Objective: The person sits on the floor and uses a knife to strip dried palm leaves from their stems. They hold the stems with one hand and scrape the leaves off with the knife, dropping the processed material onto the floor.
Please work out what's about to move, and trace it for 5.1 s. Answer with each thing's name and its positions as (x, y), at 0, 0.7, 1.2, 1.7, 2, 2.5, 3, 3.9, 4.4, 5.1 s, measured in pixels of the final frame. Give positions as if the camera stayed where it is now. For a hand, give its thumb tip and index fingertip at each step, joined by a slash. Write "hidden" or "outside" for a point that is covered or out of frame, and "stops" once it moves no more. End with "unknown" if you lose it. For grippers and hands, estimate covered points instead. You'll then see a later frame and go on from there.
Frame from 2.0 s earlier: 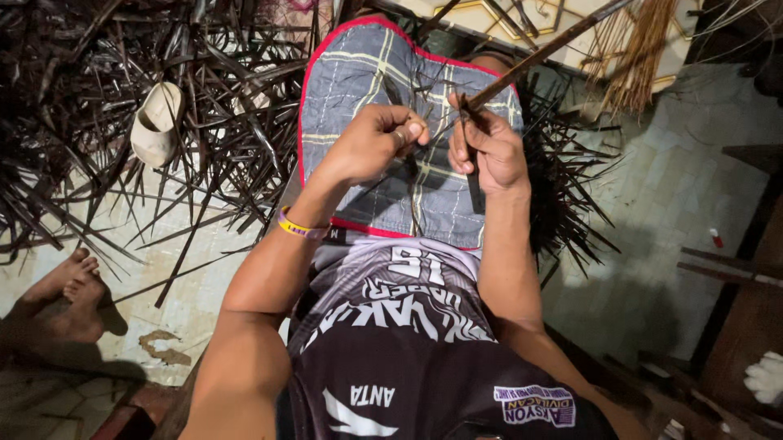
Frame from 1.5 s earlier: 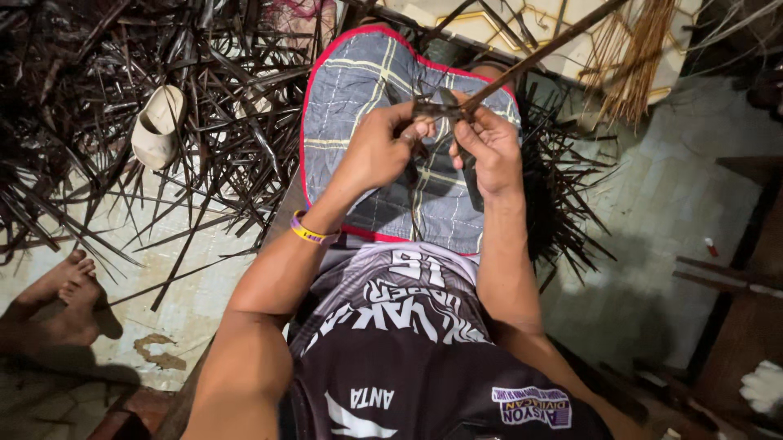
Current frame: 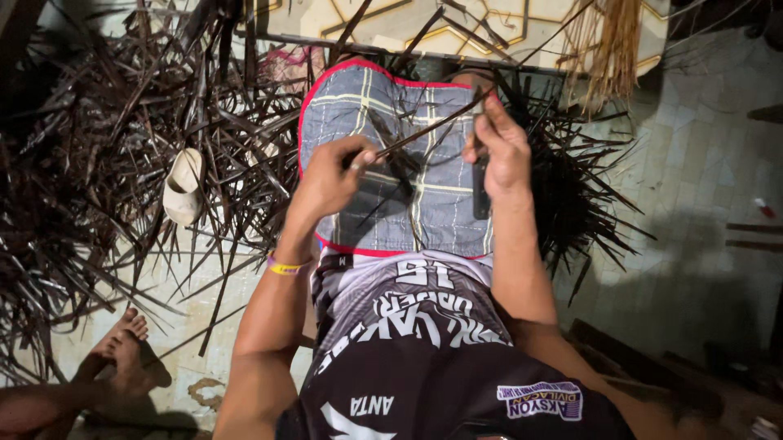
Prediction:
black-handled knife: (478, 153) (457, 167) (507, 157) (538, 154) (555, 156) (463, 187) (457, 193) (526, 174) (459, 199) (495, 152)
dried palm leaf with thin midrib: (440, 122) (438, 125) (440, 140) (416, 129) (380, 107) (306, 47) (366, 139) (428, 118) (407, 123) (441, 112)
left hand: (375, 151)/(382, 158) (435, 129)/(441, 132) (407, 155)/(411, 153) (335, 156)/(341, 153) (298, 145)/(303, 143) (254, 128)/(264, 133) (334, 154)/(334, 131) (365, 130)/(371, 120) (361, 108)/(355, 102) (392, 140)/(400, 135)
right hand: (477, 120)/(484, 101) (451, 139)/(456, 117) (512, 125)/(513, 102) (551, 120)/(559, 103) (577, 120)/(586, 98) (457, 142)/(450, 123) (449, 138)/(428, 139) (557, 108)/(545, 98) (441, 140)/(436, 133) (479, 123)/(505, 100)

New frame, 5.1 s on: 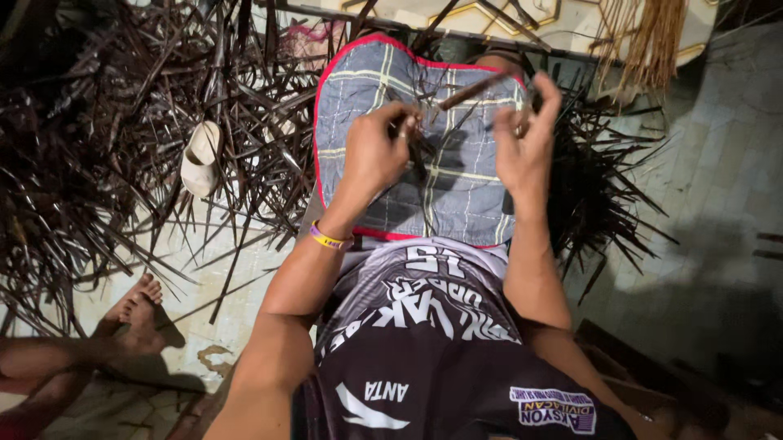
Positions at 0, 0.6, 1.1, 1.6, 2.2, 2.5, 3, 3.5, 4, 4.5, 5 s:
black-handled knife: (519, 141) (464, 163) (468, 168) (481, 153) (487, 160) (464, 166) (439, 166) (482, 165) (479, 168) (478, 171) (494, 165)
dried palm leaf with thin midrib: (465, 94) (469, 103) (469, 101) (469, 111) (431, 119) (420, 106) (464, 107) (469, 121) (441, 114) (463, 113) (441, 114)
left hand: (412, 121)/(420, 117) (421, 131)/(429, 134) (421, 140)/(430, 137) (408, 154)/(419, 154) (357, 155)/(365, 159) (357, 127)/(365, 136) (409, 137)/(414, 141) (404, 157)/(408, 164) (378, 133)/(386, 139) (411, 148)/(415, 151) (378, 133)/(381, 146)
right hand: (505, 108)/(535, 86) (446, 129)/(451, 124) (455, 131)/(455, 100) (478, 109)/(483, 82) (471, 122)/(473, 89) (447, 127)/(443, 102) (426, 146)/(419, 120) (475, 129)/(475, 101) (457, 134)/(446, 111) (470, 131)/(457, 106) (489, 138)/(471, 99)

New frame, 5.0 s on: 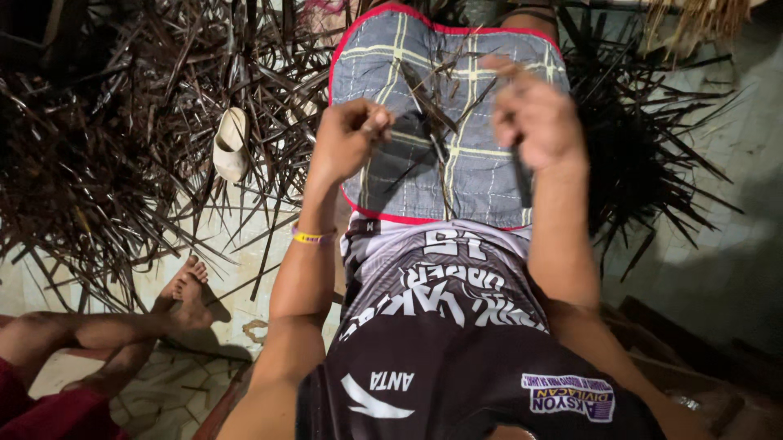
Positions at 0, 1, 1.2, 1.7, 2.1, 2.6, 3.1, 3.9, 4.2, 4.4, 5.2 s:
black-handled knife: (514, 141) (465, 157) (486, 147) (561, 97) (503, 133) (487, 147) (477, 145) (514, 120) (477, 141) (449, 153) (509, 125)
dried palm leaf with thin midrib: (453, 88) (482, 74) (470, 79) (454, 95) (442, 75) (456, 82) (473, 74) (474, 74) (471, 68) (481, 65) (470, 87)
left hand: (387, 113)/(390, 127) (419, 119)/(422, 121) (409, 126)/(411, 136) (380, 142)/(383, 151) (386, 106)/(391, 114) (403, 118)/(405, 122) (414, 121)/(418, 126) (396, 119)/(397, 124) (406, 111)/(409, 115) (415, 113)/(414, 111) (405, 128)/(407, 135)
right hand: (507, 111)/(486, 68) (451, 120)/(438, 93) (476, 108)/(457, 79) (569, 44)/(564, 14) (479, 95)/(465, 56) (475, 123)/(451, 69) (464, 107)/(454, 81) (514, 74)/(502, 42) (471, 102)/(455, 72) (440, 121)/(427, 90) (507, 81)/(497, 48)

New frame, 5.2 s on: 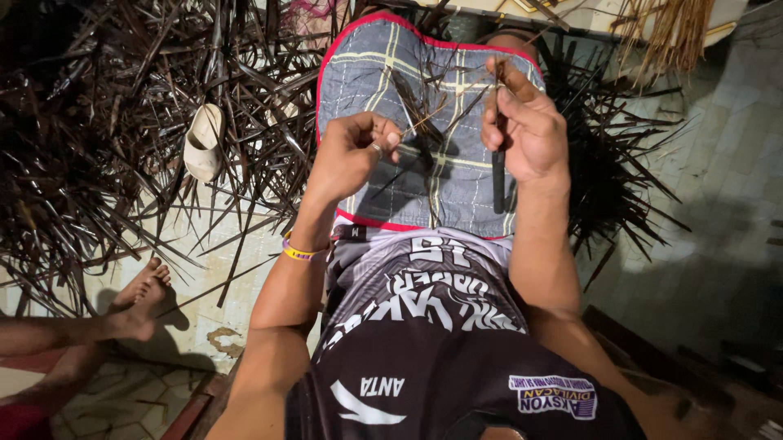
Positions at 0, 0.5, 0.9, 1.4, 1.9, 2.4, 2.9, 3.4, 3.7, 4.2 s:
black-handled knife: (499, 137) (460, 157) (504, 137) (500, 132) (453, 158) (470, 157) (525, 129) (544, 139) (560, 138) (604, 159)
dried palm leaf with thin midrib: (465, 98) (468, 88) (452, 109) (478, 82) (489, 81) (475, 88) (459, 97) (432, 97) (444, 107) (626, 77)
left hand: (399, 134)/(401, 140) (412, 131)/(414, 136) (385, 145)/(386, 150) (406, 121)/(408, 127) (417, 117)/(416, 117) (417, 126)/(413, 134) (377, 138)/(385, 144) (321, 118)/(330, 117) (345, 118)/(347, 117) (403, 105)/(385, 80)
right hand: (500, 96)/(491, 63) (453, 126)/(440, 94) (507, 95)/(496, 66) (504, 92)/(501, 58) (442, 129)/(435, 103) (457, 127)/(446, 100) (540, 69)/(529, 47) (526, 88)/(525, 73) (534, 99)/(533, 99) (636, 104)/(634, 108)

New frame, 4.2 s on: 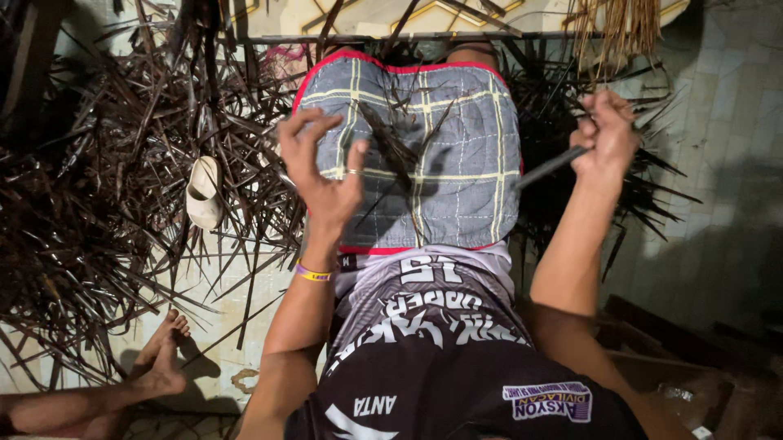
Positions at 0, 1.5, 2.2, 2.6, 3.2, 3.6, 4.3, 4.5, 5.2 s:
black-handled knife: (582, 149) (473, 156) (463, 157) (460, 156) (459, 154) (459, 155) (448, 155) (448, 157) (440, 182)
long dark glossy palm leaf: hidden hidden hidden hidden outside outside (333, 13) outside outside
left hand: (363, 137)/(341, 117) (292, 135)/(290, 134) (235, 10)/(238, 17) (248, 2)/(218, 1) (237, 28)/(234, 23) (327, 79)/(323, 51) (436, 157)/(433, 140) (429, 153)/(436, 130) (361, 118)/(374, 117)
right hand: (603, 92)/(601, 96) (464, 95)/(438, 110) (445, 97)/(430, 116) (442, 94)/(424, 112) (439, 94)/(424, 113) (444, 86)/(418, 106) (430, 89)/(413, 110) (432, 94)/(431, 116) (418, 137)/(409, 130)

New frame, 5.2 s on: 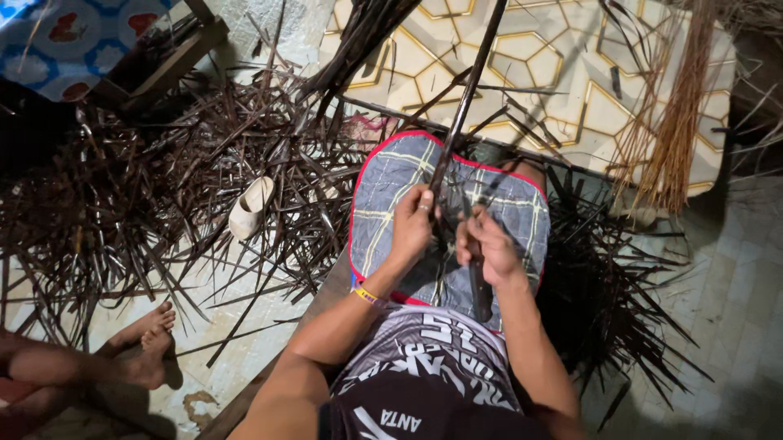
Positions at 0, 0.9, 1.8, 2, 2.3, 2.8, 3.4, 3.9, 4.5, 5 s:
black-handled knife: (477, 263) (483, 238) (486, 234) (488, 235) (504, 231) (476, 222) (511, 233) (550, 227) (563, 227) (534, 226)
long dark glossy palm leaf: (472, 86) (514, 161) (532, 162) (531, 162) (519, 166) (525, 150) (516, 184) (487, 195) (392, 158) (262, 116)
left hand: (428, 190)/(439, 193) (453, 208)/(456, 212) (460, 215)/(462, 222) (456, 212)/(463, 220) (452, 220)/(456, 230) (449, 185)/(451, 178) (405, 217)/(406, 228) (341, 220)/(343, 230) (288, 197)/(291, 196) (256, 188)/(268, 188)
right hand: (470, 220)/(464, 212) (467, 216)/(464, 230) (478, 216)/(470, 213) (477, 214)/(476, 191) (505, 194)/(502, 176) (473, 196)/(477, 178) (520, 194)/(528, 180) (568, 192)/(582, 181) (587, 194)/(597, 179) (547, 195)/(545, 179)

